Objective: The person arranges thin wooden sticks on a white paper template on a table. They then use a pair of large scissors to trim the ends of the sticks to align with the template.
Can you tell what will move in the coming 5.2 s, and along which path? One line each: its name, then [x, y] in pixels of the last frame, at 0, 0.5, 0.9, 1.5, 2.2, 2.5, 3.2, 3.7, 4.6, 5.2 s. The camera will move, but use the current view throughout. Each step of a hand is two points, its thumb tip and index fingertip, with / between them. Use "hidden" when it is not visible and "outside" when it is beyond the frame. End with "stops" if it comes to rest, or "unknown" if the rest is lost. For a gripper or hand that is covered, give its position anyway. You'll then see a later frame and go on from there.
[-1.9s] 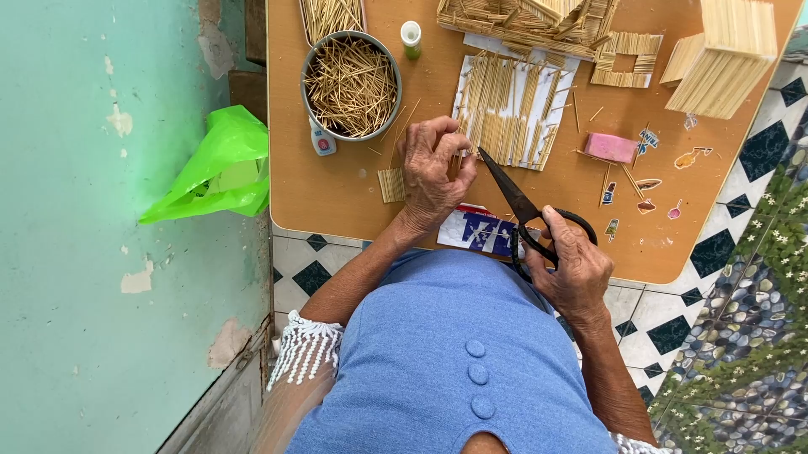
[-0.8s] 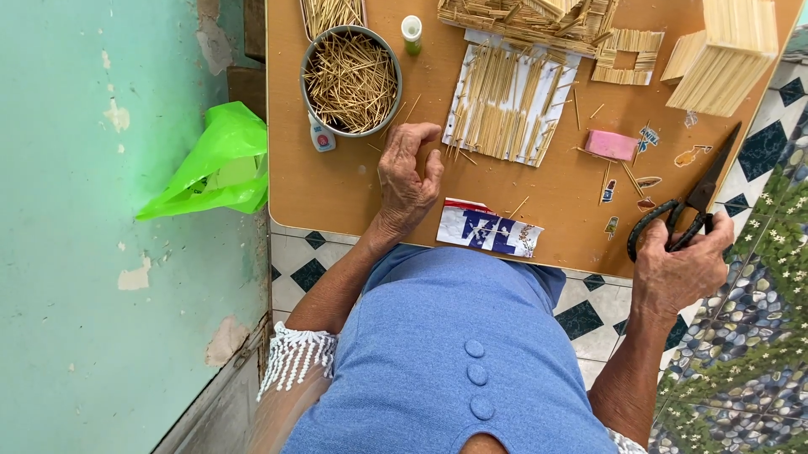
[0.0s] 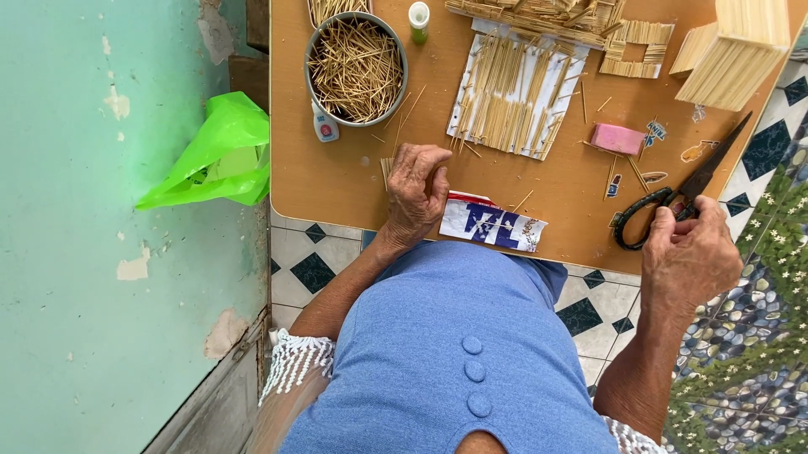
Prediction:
white paper template covered with sticks: [515, 96] [515, 96] [515, 96] [515, 96] [515, 96] [515, 96] [515, 96] [505, 99] [492, 113] [492, 113]
left hand: [440, 165]/[447, 152] [432, 167]/[442, 157] [436, 163]/[439, 152] [429, 164]/[434, 152] [423, 161]/[427, 151] [421, 163]/[425, 153] [436, 154]/[428, 126] [437, 156]/[439, 118] [421, 159]/[423, 122] [423, 163]/[417, 129]
right hand: [665, 202]/[696, 199] [561, 168]/[567, 157] [610, 101]/[609, 98] [595, 56]/[584, 39] [577, 60]/[578, 53] [580, 57]/[574, 55] [598, 83]/[595, 73] [560, 129]/[565, 108] [622, 119]/[622, 116] [592, 93]/[603, 98]

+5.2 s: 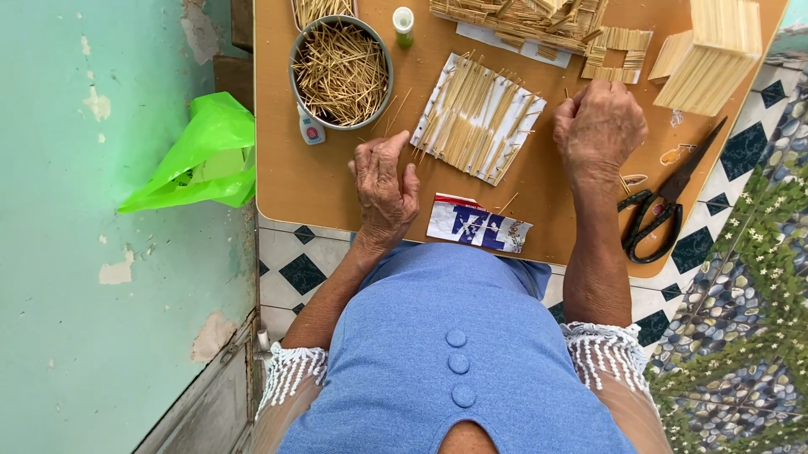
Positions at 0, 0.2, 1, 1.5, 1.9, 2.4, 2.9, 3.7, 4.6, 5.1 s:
thin wooden stick: [567, 96] [563, 96] [544, 98] [536, 98] [534, 99] [558, 104] [553, 148] [590, 143] [566, 104] [537, 111]
left hand: [409, 166]/[402, 133] [405, 167]/[399, 136] [401, 166]/[397, 140] [403, 166]/[398, 140] [402, 167]/[401, 144] [414, 170]/[411, 146] [544, 155]/[546, 146] [582, 138]/[576, 136] [515, 139]/[540, 101] [501, 148]/[524, 118]
right hand: [574, 99]/[585, 104] [579, 104]/[585, 106] [558, 91]/[552, 89] [549, 93]/[545, 93] [547, 95]/[545, 96] [571, 96]/[574, 98] [560, 138]/[567, 139] [593, 140]/[597, 143] [576, 95]/[579, 104] [548, 104]/[558, 109]

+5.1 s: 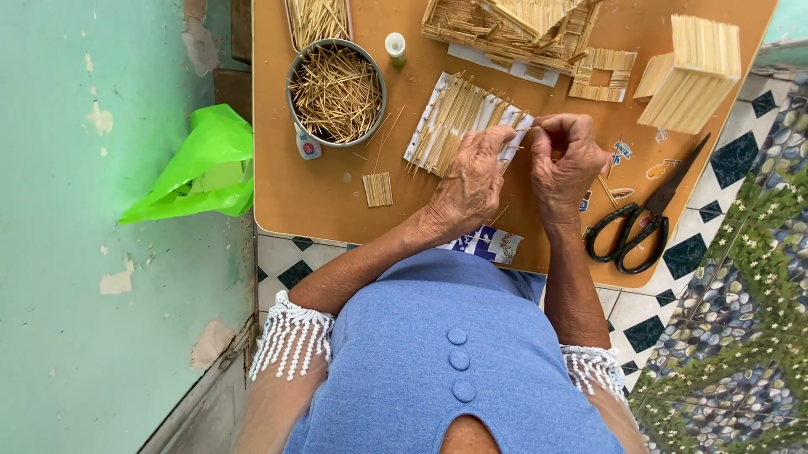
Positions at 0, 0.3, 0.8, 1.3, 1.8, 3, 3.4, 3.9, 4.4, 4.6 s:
thin wooden stick: [528, 129] [527, 128] [528, 123] [526, 123] [529, 112] [526, 114] [526, 115] [528, 118] hidden hidden
left hand: [493, 164]/[516, 135] [490, 163]/[515, 133] [493, 165]/[511, 136] [495, 164]/[512, 139] [489, 153]/[513, 141] [497, 158]/[516, 139] [494, 157]/[520, 122] [495, 155]/[528, 121] [499, 145]/[529, 113] [504, 146]/[531, 111]
right hand: [539, 122]/[549, 126] [537, 122]/[548, 126] [534, 118]/[545, 126] [531, 116]/[540, 125] [542, 107]/[557, 90] [534, 109]/[539, 105] [538, 113]/[531, 98] [537, 114]/[537, 109] [537, 112]/[531, 116] [538, 110]/[536, 104]

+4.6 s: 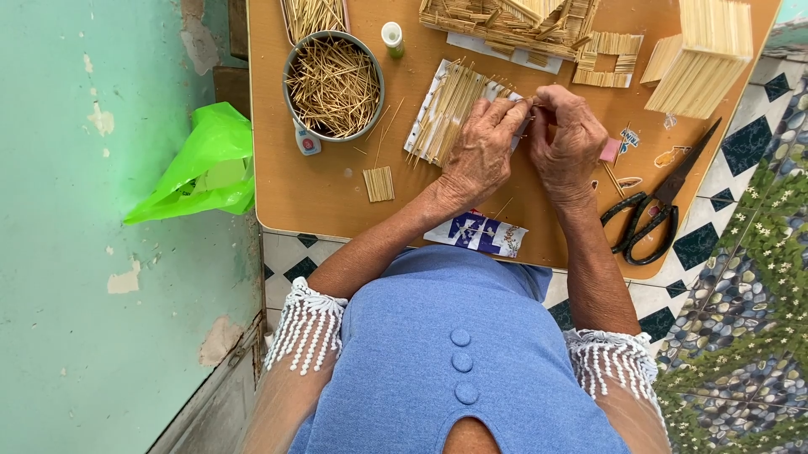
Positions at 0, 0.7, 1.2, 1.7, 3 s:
thin wooden stick: hidden hidden [548, 115] [544, 158] [539, 162]
right hand: [539, 98]/[536, 92] [535, 98]/[533, 93] [560, 122]/[558, 121] [542, 167]/[535, 169] [661, 210]/[675, 201]

